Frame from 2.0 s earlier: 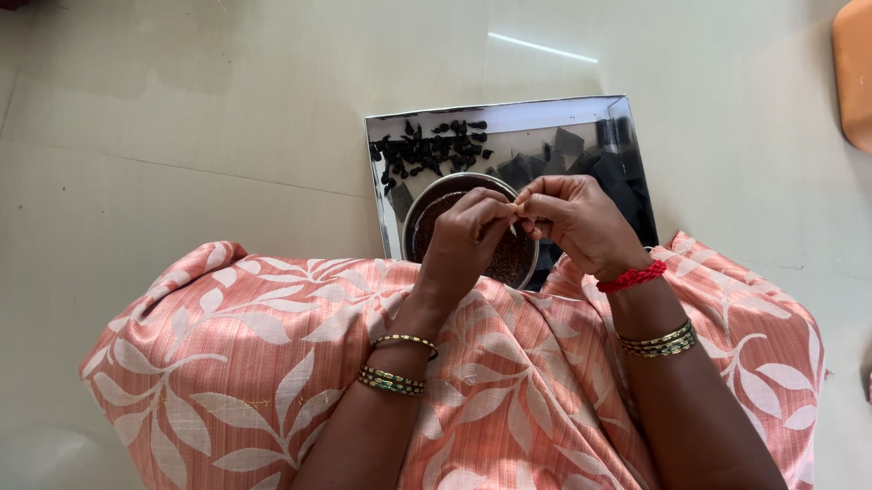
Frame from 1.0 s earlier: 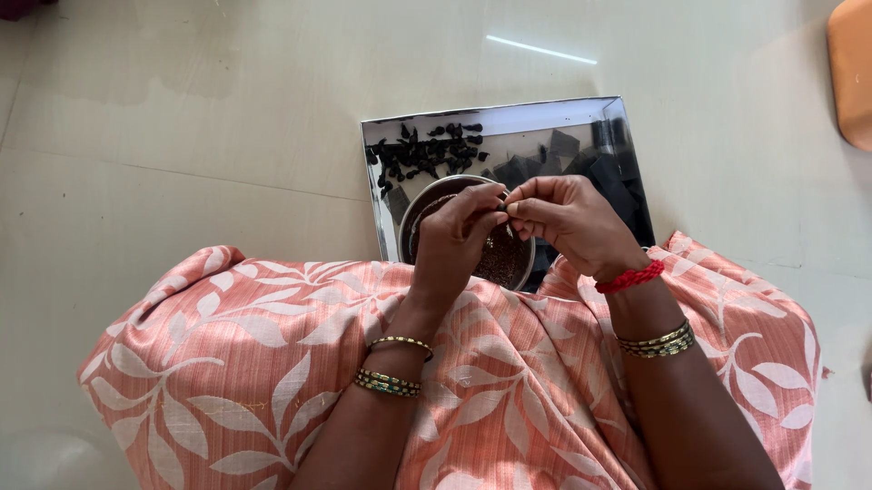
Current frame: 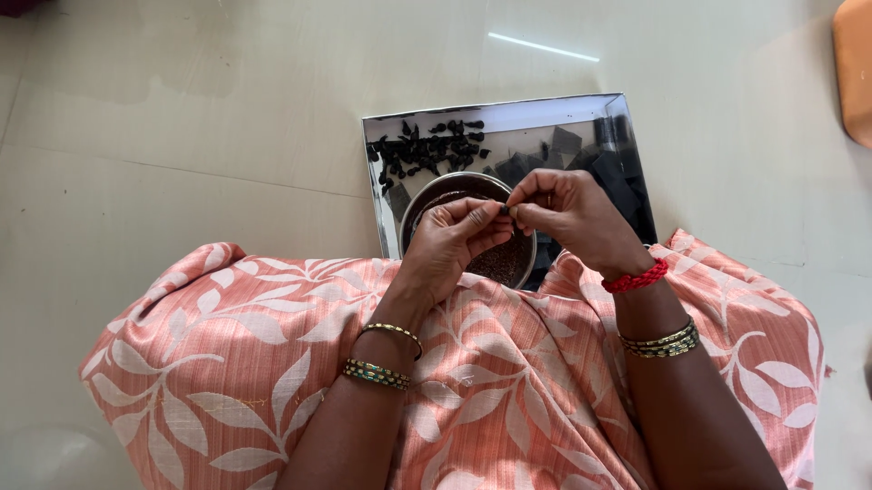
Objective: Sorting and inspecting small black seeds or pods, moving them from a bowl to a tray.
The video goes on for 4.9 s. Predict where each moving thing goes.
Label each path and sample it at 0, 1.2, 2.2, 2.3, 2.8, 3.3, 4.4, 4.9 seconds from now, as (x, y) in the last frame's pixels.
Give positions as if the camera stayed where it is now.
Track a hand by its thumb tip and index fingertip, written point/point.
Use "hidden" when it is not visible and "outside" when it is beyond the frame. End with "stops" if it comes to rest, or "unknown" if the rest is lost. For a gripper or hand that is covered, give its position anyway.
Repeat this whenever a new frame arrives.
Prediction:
small black mesh seed bundle: (504, 210) (517, 215) (515, 152) (512, 147) hidden hidden hidden hidden
left hand: (487, 204)/(500, 209) (509, 222)/(515, 216) (502, 231)/(494, 216) (501, 228)/(494, 215) (503, 233)/(500, 220) (511, 218)/(505, 206) (514, 214)/(519, 208) (510, 217)/(516, 213)
right hand: (515, 210)/(508, 210) (525, 211)/(519, 213) (523, 148)/(518, 144) (517, 141)/(510, 136) (523, 181)/(518, 159) (563, 175)/(561, 174) (547, 169)/(539, 169) (539, 167)/(533, 171)

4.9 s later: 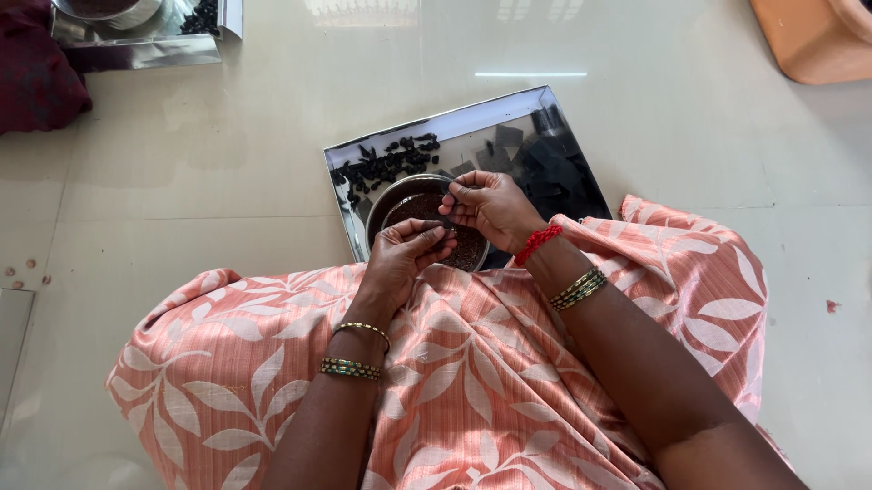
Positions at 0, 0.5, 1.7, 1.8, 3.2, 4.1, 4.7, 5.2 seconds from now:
black mesh seed wrapper: hidden hidden hidden (501, 240) (419, 216) (434, 234) stops
left hand: (436, 229)/(442, 225) (469, 274)/(472, 278) (474, 295)/(472, 287) (472, 294)/(472, 289) (404, 214)/(411, 210) (424, 226)/(432, 222) (430, 228)/(439, 223) (430, 228)/(439, 225)
right hand: (455, 183)/(452, 187) (532, 157)/(546, 140) (493, 235)/(513, 230) (497, 239)/(514, 233) (445, 260)/(439, 243) (433, 224)/(430, 220) (441, 225)/(433, 221) (437, 221)/(424, 218)

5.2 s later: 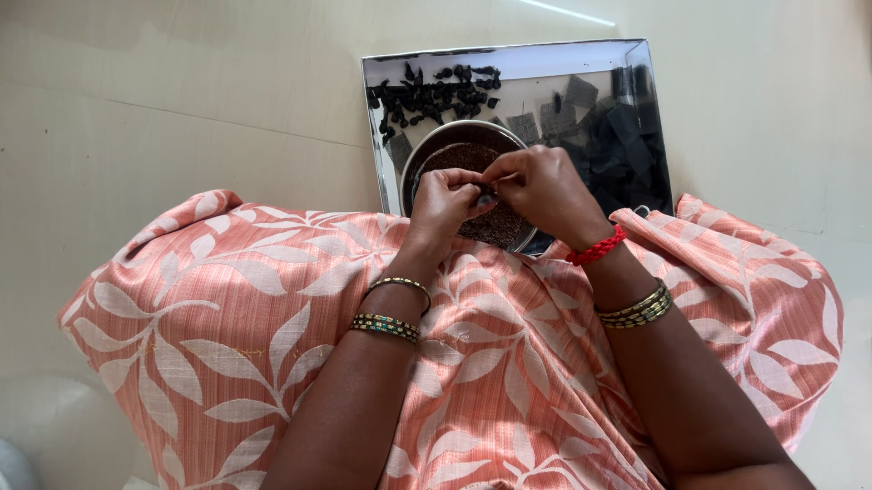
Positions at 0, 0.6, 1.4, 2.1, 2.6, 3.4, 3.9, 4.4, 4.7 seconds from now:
black mesh seed wrapper: (484, 195) (482, 187) (485, 191) (490, 183) (488, 191) (484, 185) (501, 172) stops
left hand: (478, 185)/(488, 183) (470, 178)/(480, 172) (474, 185)/(484, 178) (479, 181)/(483, 174) (477, 184)/(478, 180) (474, 176)/(484, 172) (483, 166)/(490, 166) (487, 167)/(494, 155) (487, 166)/(495, 160)
right hand: (501, 181)/(486, 174) (502, 221)/(500, 214) (505, 180)/(499, 174) (503, 181)/(499, 178) (497, 185)/(495, 181) (492, 188)/(486, 181) (510, 164)/(503, 160) stops

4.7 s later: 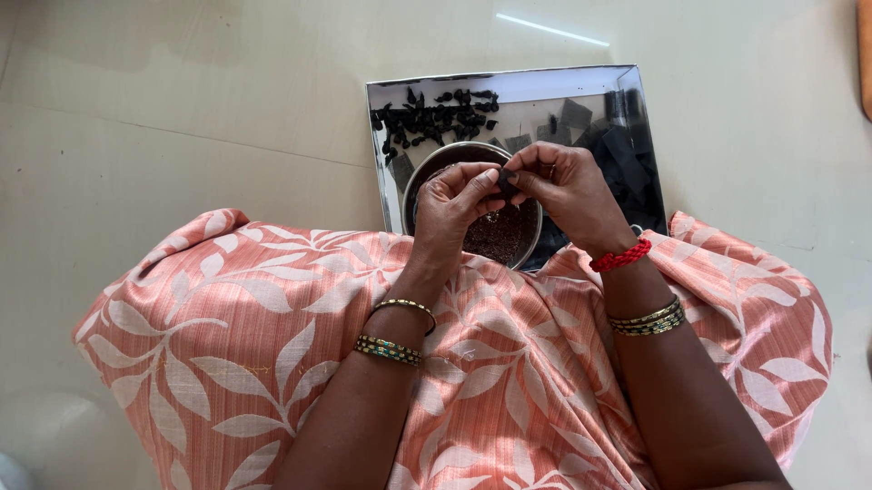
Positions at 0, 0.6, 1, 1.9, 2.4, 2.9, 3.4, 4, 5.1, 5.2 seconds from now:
black mesh seed wrapper: (505, 182) (508, 185) (498, 171) (500, 182) (516, 184) (520, 201) (509, 220) (513, 212) (507, 225) (512, 226)
left hand: (490, 173)/(498, 168) (498, 183)/(504, 177) (481, 170)/(487, 162) (495, 179)/(496, 175) (505, 186)/(513, 178) (509, 202)/(518, 196) (506, 223)/(501, 213) (506, 221)/(510, 208) (500, 230)/(501, 217) (503, 231)/(506, 219)
right hand: (512, 174)/(505, 173) (510, 177)/(510, 175) (510, 175)/(505, 162) (502, 195)/(497, 181) (521, 185)/(514, 182) (528, 200)/(521, 203) (515, 219)/(512, 219) (517, 206)/(516, 211) (511, 219)/(509, 228) (515, 215)/(513, 227)

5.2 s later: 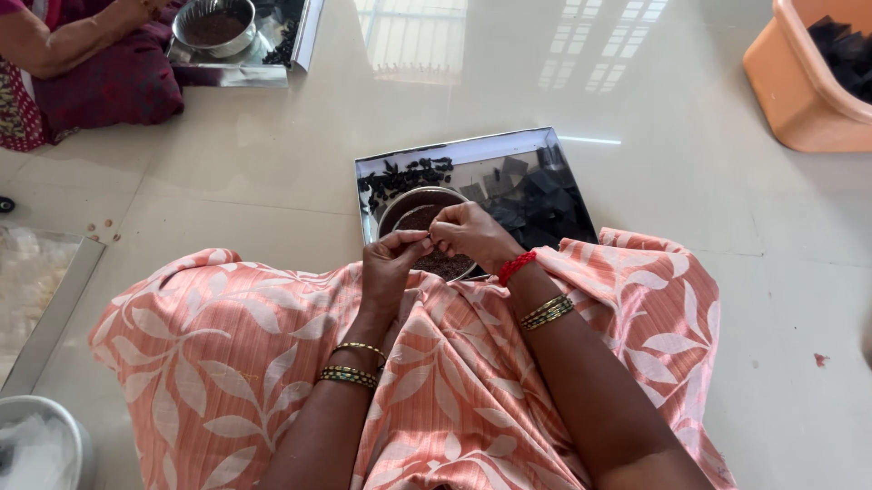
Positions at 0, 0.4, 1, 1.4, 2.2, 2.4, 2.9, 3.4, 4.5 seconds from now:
black mesh seed wrapper: (431, 238) (438, 238) (451, 221) (438, 220) (439, 207) (440, 210) (441, 206) (448, 211) hidden
left hand: (425, 243)/(427, 234) (428, 238)/(428, 220) (447, 227)/(450, 220) (432, 214)/(442, 218) (436, 213)/(434, 207) (437, 212)/(439, 208) (439, 212)/(448, 212) (445, 218)/(446, 212) (491, 295)/(506, 268)
right hand: (430, 229)/(430, 238) (440, 232)/(442, 235) (454, 216)/(454, 220) (442, 219)/(443, 220) (442, 210)/(436, 200) (444, 213)/(442, 208) (447, 204)/(446, 199) (452, 213)/(450, 217) (483, 190)/(482, 192)

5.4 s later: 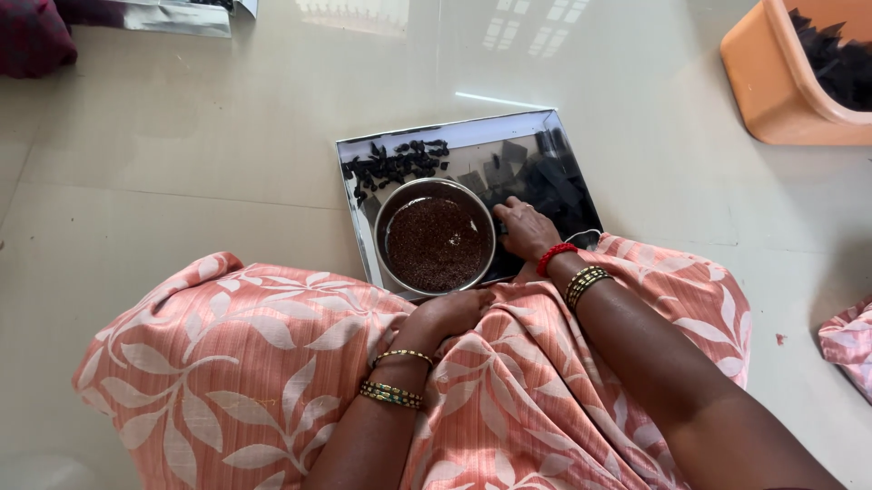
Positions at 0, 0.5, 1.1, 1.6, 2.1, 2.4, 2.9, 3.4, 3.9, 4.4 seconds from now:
black mesh square: hidden (505, 216) (506, 206) (462, 212) (453, 246) (434, 240) (436, 241) (445, 249) stops
left hand: (493, 307)/(494, 303) (492, 301)/(494, 294) (484, 293)/(481, 291) (452, 226)/(446, 216) (444, 233)/(448, 232) (424, 229)/(423, 226) (422, 237)/(428, 227) (437, 241)/(448, 236) stops
right hand: (505, 238)/(501, 216) (506, 216)/(508, 213) (508, 204)/(504, 199) (485, 210)/(480, 212) (466, 233)/(460, 230) (463, 280)/(451, 264) (467, 260)/(460, 254) (465, 230)/(454, 234) (467, 229)/(458, 225) (461, 237)/(458, 234)

